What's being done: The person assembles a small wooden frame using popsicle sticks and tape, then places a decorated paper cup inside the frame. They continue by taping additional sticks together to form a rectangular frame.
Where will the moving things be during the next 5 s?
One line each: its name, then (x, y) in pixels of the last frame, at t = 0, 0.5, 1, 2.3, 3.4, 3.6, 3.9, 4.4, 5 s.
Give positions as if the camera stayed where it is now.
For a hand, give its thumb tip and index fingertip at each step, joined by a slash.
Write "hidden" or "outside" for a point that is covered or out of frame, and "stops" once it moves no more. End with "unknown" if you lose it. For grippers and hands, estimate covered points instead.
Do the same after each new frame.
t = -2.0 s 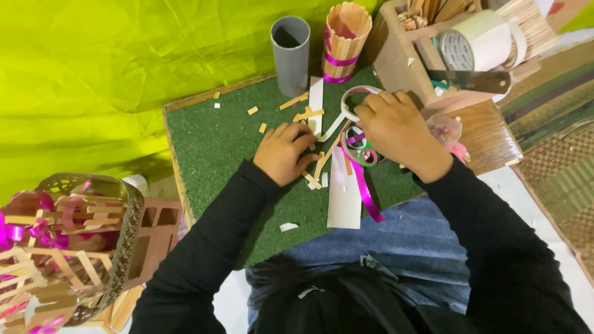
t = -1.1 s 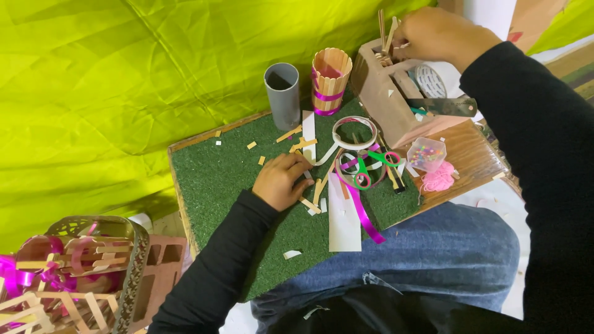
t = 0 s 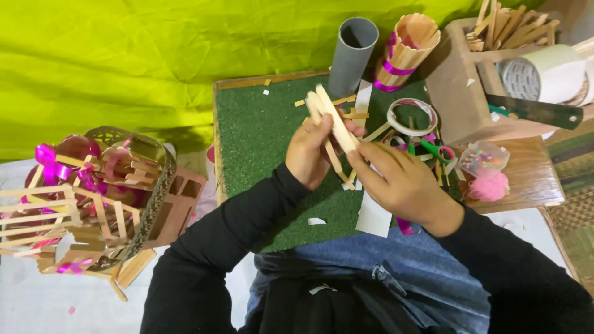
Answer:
bunch of popsicle sticks: (331, 121) (287, 99) (292, 94) (343, 149) stops
single popsicle stick: hidden hidden hidden hidden (278, 147) (277, 147) (279, 146) (281, 139) (278, 134)
single popsicle stick: hidden hidden hidden (327, 127) (305, 161) (311, 160) (313, 140) (302, 135) (297, 130)
left hand: (322, 116)/(341, 108) (286, 90)/(297, 87) (295, 88)/(303, 85) (321, 140)/(323, 122) (279, 164)/(275, 150) (277, 164)/(275, 151) (280, 164)/(277, 151) (279, 154)/(278, 144) (278, 151)/(274, 140)
right hand: (355, 157)/(349, 148) (334, 164)/(331, 133) (336, 165)/(335, 134) (341, 105)/(340, 90) (300, 153)/(296, 138) (304, 154)/(299, 141) (317, 142)/(308, 133) (304, 139)/(297, 130) (299, 134)/(292, 125)

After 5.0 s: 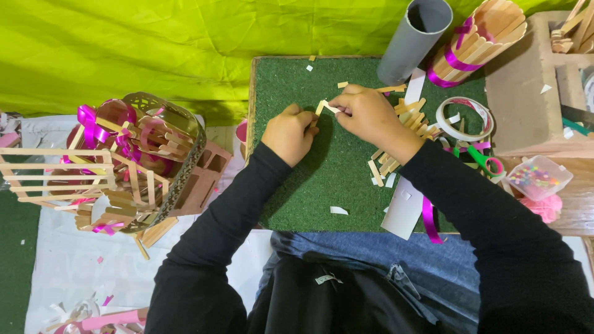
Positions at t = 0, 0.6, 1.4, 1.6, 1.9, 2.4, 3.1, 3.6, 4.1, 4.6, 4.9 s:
single popsicle stick: (316, 115) (320, 113) (337, 115) stops
left hand: (314, 133)/(312, 121) (323, 115)/(320, 103) (341, 117)/(338, 102) (341, 119)/(338, 103) (337, 112)/(338, 102) (341, 114)/(340, 100) (341, 112)/(344, 100) (336, 108)/(342, 101) (335, 111)/(341, 102) (339, 116)/(341, 107) (338, 117)/(341, 109)
right hand: (340, 117)/(334, 107) (343, 103)/(341, 90) (349, 96)/(350, 88) (348, 98)/(350, 90) (347, 98)/(349, 90) (346, 98)/(348, 90) (345, 99)/(348, 87) (344, 98)/(347, 75) (347, 97)/(351, 72) (347, 102)/(349, 79) (349, 99)/(350, 81)

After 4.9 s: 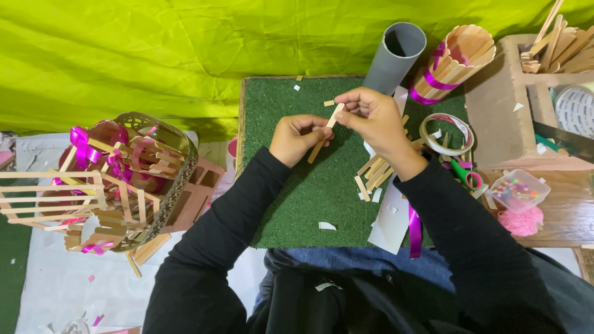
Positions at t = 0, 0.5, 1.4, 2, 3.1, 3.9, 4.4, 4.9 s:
thin white tape roll: (446, 135) (446, 135) (446, 135) (446, 135) (446, 135) (448, 126) (415, 133) (387, 121)
single popsicle stick: (326, 133) (324, 133) (329, 121) (332, 120) (321, 125) (320, 122) (313, 135) (313, 135)
single popsicle stick: (327, 133) (325, 133) (331, 119) (334, 120) (326, 129) (342, 155) stops
left hand: (327, 132)/(330, 125) (329, 132)/(332, 122) (327, 134)/(326, 122) (329, 133)/(328, 122) (319, 121)/(326, 119) (322, 122)/(316, 102) (372, 147)/(378, 108) (360, 111)/(370, 111)
right hand: (337, 116)/(338, 99) (341, 111)/(339, 99) (340, 113)/(339, 102) (344, 113)/(341, 102) (346, 112)/(346, 102) (437, 146)/(439, 135) (433, 155)/(433, 137) (414, 151)/(423, 119)

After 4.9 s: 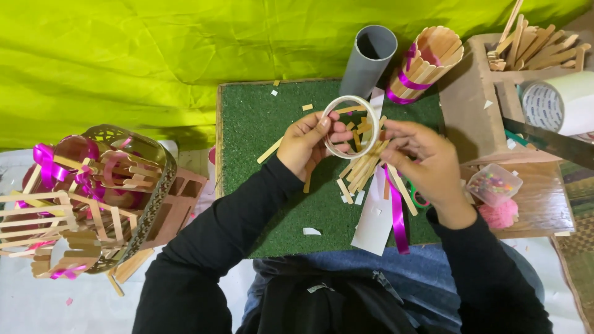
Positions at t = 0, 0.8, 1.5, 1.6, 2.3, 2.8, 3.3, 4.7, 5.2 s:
thin white tape roll: (351, 127) (356, 137) (346, 113) (328, 120) (331, 127) (334, 128) (322, 130) (328, 131) (320, 113)
green-handled scissors: (417, 190) (417, 190) (417, 190) (417, 190) (409, 181) (380, 160) (348, 158) (363, 161) (380, 171)
left hand: (326, 118)/(336, 117) (344, 152)/(350, 119) (329, 133)/(328, 98) (319, 131)/(319, 95) (311, 124)/(321, 114) (322, 133)/(327, 118) (326, 134)/(326, 106) (339, 153)/(332, 110) (352, 166)/(318, 94)
right hand: (380, 154)/(386, 122) (376, 146)/(379, 123) (389, 135)/(387, 126) (415, 139)/(415, 116) (424, 199)/(412, 168) (396, 176)/(401, 142) (369, 170)/(377, 140) (375, 180)/(387, 140) (393, 194)/(397, 186)

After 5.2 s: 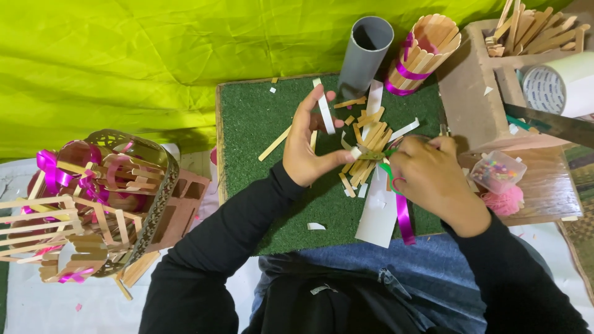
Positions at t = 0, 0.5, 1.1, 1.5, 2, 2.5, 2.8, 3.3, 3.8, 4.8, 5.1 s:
thin white tape roll: (324, 106) (324, 101) (270, 92) (273, 110) (277, 117) stops
green-handled scissors: (386, 163) (372, 169) stops
single popsicle stick: (313, 148) (313, 148) (313, 148) (313, 148) (314, 161) (318, 147) (318, 133) (322, 133) (322, 135) (325, 141) (325, 141)
small white piece of tape: (355, 152) (362, 164) (332, 125) (318, 105) (318, 111) (343, 95) (337, 120) (334, 125) (334, 128) (338, 135) (339, 132)
left hand: (358, 159)/(320, 87) (370, 166)/(328, 91) (293, 114)/(284, 75) (291, 127)/(297, 92) (301, 125)/(302, 97) (330, 136)/(335, 130) (325, 131)/(330, 124) (326, 136)/(332, 127) (327, 135)/(334, 130) (331, 141)/(336, 142) (330, 140)/(335, 141)
right hand: (400, 187)/(404, 178) (369, 171)/(369, 165) (325, 134)/(317, 101) (321, 137)/(322, 106) (321, 143)/(324, 109) (337, 126)/(348, 91) (341, 122)/(343, 120) (338, 126)/(342, 126) (338, 124)/(340, 125) (340, 133)/(356, 98) (346, 124)/(352, 99)

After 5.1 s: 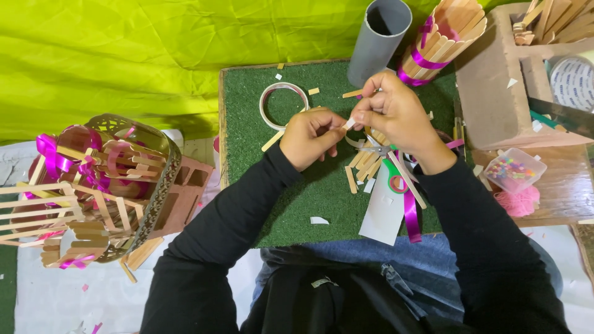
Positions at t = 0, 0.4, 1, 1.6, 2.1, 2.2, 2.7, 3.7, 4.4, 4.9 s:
thin white tape roll: (284, 107) (284, 107) (285, 106) (348, 107) (353, 112) stops
single popsicle stick: (278, 135) (278, 135) (278, 135) (278, 135) (277, 118) (284, 102) (305, 125) (334, 102) (340, 111) (344, 109)
single popsicle stick: (336, 135) (289, 94) (281, 97) (272, 95) (260, 97) (258, 97) (275, 99) (306, 118) stops
small white piece of tape: (350, 123) (294, 67) (283, 69) (269, 63) (256, 64) (255, 65) (277, 68) (314, 85) stops
left hand: (339, 131)/(345, 132) (288, 83)/(295, 69) (276, 79)/(284, 70) (267, 77)/(268, 65) (254, 74)/(259, 68) (253, 75)/(258, 67) (273, 79)/(277, 69) (310, 96)/(314, 89) (310, 90)/(310, 91) (315, 93)/(312, 90)
right hand: (358, 115)/(365, 88) (350, 114)/(344, 108) (305, 121)/(309, 124) (338, 130)/(337, 121) (314, 109)/(309, 107) (320, 97)/(316, 95) (334, 126)/(330, 121) (345, 105)/(341, 104) (340, 112)/(336, 107) (340, 116)/(335, 111)

